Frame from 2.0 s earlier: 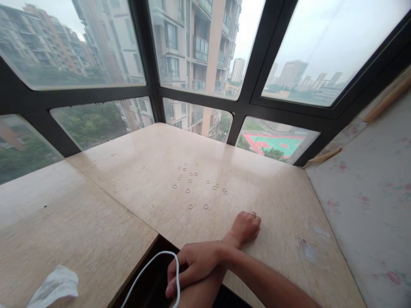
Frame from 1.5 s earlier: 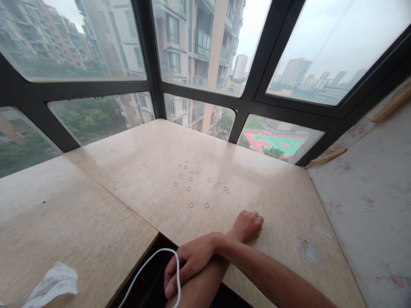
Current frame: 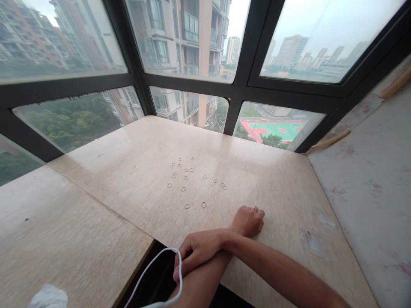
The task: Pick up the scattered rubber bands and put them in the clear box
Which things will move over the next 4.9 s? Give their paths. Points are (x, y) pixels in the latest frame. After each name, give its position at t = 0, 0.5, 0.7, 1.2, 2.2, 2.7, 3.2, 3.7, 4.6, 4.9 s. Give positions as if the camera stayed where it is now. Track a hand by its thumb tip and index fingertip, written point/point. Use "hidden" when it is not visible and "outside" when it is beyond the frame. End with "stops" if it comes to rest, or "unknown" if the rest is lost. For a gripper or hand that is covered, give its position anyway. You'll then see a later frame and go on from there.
yellow rubber band: (213, 183) (213, 183) (213, 183) (213, 183) (213, 188) (232, 185) (302, 220) (340, 241) hidden hidden
right hand: (178, 280)/(178, 284) (196, 234)/(205, 238) (206, 205)/(208, 207) (217, 187)/(213, 184) (214, 189)/(214, 188) (232, 183)/(235, 185) (304, 218)/(304, 221) (342, 239)/(341, 244) (294, 257)/(287, 248) (302, 256)/(292, 256)

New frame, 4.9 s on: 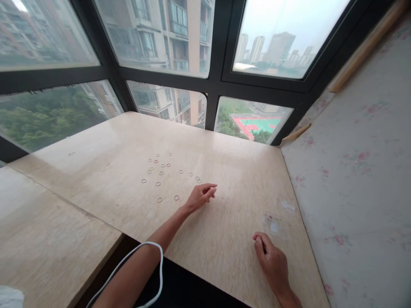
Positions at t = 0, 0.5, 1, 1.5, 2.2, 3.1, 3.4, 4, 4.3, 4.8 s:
yellow rubber band: (191, 175) (191, 175) (191, 176) (206, 173) (280, 211) hidden hidden hidden hidden hidden
left hand: (215, 189)/(216, 186) (189, 175)/(190, 174) (189, 177)/(189, 178) (206, 172)/(203, 174) (280, 208)/(279, 208) (259, 203)/(260, 205) (214, 198)/(216, 199) (202, 206)/(205, 206) stops
right hand: (258, 238)/(253, 239) (261, 240)/(262, 252) (262, 236)/(262, 248) (264, 235)/(263, 247) (264, 233)/(265, 247) (262, 233)/(261, 247) (259, 237)/(255, 233) (193, 184)/(194, 181) (169, 163)/(171, 160) (171, 162)/(172, 157)

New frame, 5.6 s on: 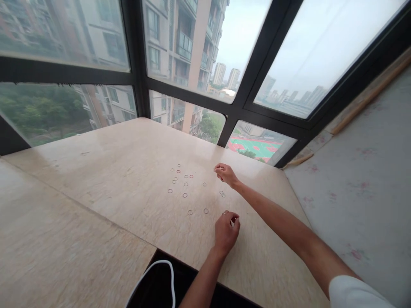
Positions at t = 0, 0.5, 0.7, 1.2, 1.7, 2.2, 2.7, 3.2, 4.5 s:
yellow rubber band: (215, 169) (267, 193) (294, 213) (311, 236) (312, 232) hidden hidden hidden hidden
yellow rubber band: (175, 179) (175, 179) (175, 179) (175, 179) (175, 179) (175, 179) (175, 179) (175, 179) (260, 197)
left hand: (236, 219)/(239, 219) (236, 215)/(238, 215) (237, 214)/(238, 214) (239, 213)/(238, 213) (240, 215)/(239, 215) (231, 216)/(231, 217) (177, 181)/(176, 177) (175, 178)/(176, 179) (261, 198)/(255, 197)
right hand: (216, 170)/(215, 172) (268, 194)/(269, 199) (296, 211)/(297, 217) (314, 237)/(310, 239) (315, 231)/(310, 234) (270, 242)/(263, 242) (272, 243)/(265, 245) (274, 240)/(265, 241) (268, 240)/(260, 241)

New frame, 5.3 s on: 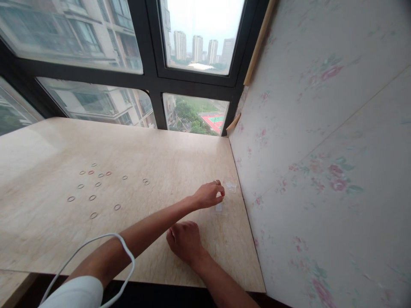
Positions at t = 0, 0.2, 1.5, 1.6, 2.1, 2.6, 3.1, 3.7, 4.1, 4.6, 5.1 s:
yellow rubber band: (82, 173) (82, 173) (82, 173) (82, 173) (82, 173) (82, 178) (73, 177) (149, 187) (219, 204) (226, 204) (226, 200)
left hand: (221, 198)/(223, 198) (219, 194)/(221, 193) (128, 220)/(133, 219) (126, 220)/(131, 219) (123, 222)/(128, 221) (125, 221)/(129, 220) (124, 220)/(129, 218) (123, 215)/(130, 214) (130, 214)/(132, 213) stops
right hand: (173, 231)/(173, 236) (173, 230)/(173, 235) (147, 215)/(147, 217) (134, 206)/(135, 208) (75, 180)/(76, 177) (79, 183)/(82, 178) (67, 178)/(68, 177) (146, 186)/(150, 189) (219, 204)/(222, 207) (225, 201)/(227, 205) (225, 197)/(226, 200)

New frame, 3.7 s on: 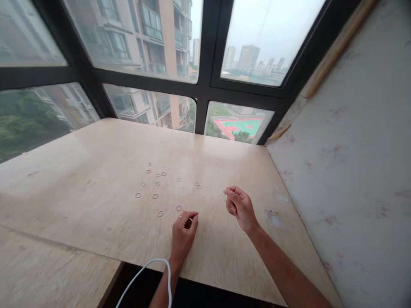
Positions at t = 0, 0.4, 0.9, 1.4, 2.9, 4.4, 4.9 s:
yellow rubber band: (224, 192) (292, 218) (296, 217) (288, 213) hidden hidden hidden
dark rubber band: (179, 208) (179, 208) (179, 208) (179, 208) (179, 208) (189, 207) (252, 204)
left hand: (197, 216)/(199, 215) (201, 216)/(198, 214) (201, 216)/(197, 214) (201, 216)/(197, 214) (194, 216)/(196, 215) (191, 208)/(189, 210) (257, 206)/(253, 207)
right hand: (227, 191)/(227, 194) (296, 218)/(294, 220) (298, 215)/(294, 218) (291, 210)/(286, 212) (190, 265)/(181, 270) (216, 255)/(207, 257) (215, 255)/(209, 254)

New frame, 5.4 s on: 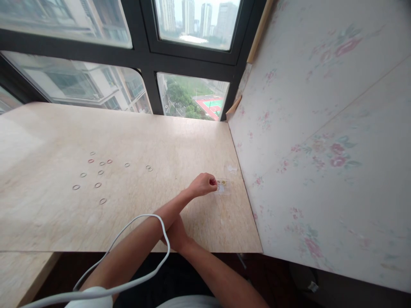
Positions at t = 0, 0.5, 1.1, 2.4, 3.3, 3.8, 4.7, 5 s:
dark rubber band: (98, 185) (98, 185) (98, 185) (113, 191) (217, 190) (218, 189) hidden hidden
left hand: (214, 187)/(216, 189) (210, 182)/(211, 183) (151, 195)/(155, 195) (149, 204)/(153, 203) (152, 198)/(156, 198) (152, 199)/(155, 198) (141, 201)/(146, 200) (82, 189)/(87, 187)
right hand: (157, 221)/(157, 225) (157, 226)/(154, 228) (152, 209)/(146, 210) (111, 190)/(113, 189) (220, 190)/(220, 193) (219, 189)/(220, 193) (193, 213)/(194, 214) (193, 214)/(195, 212)

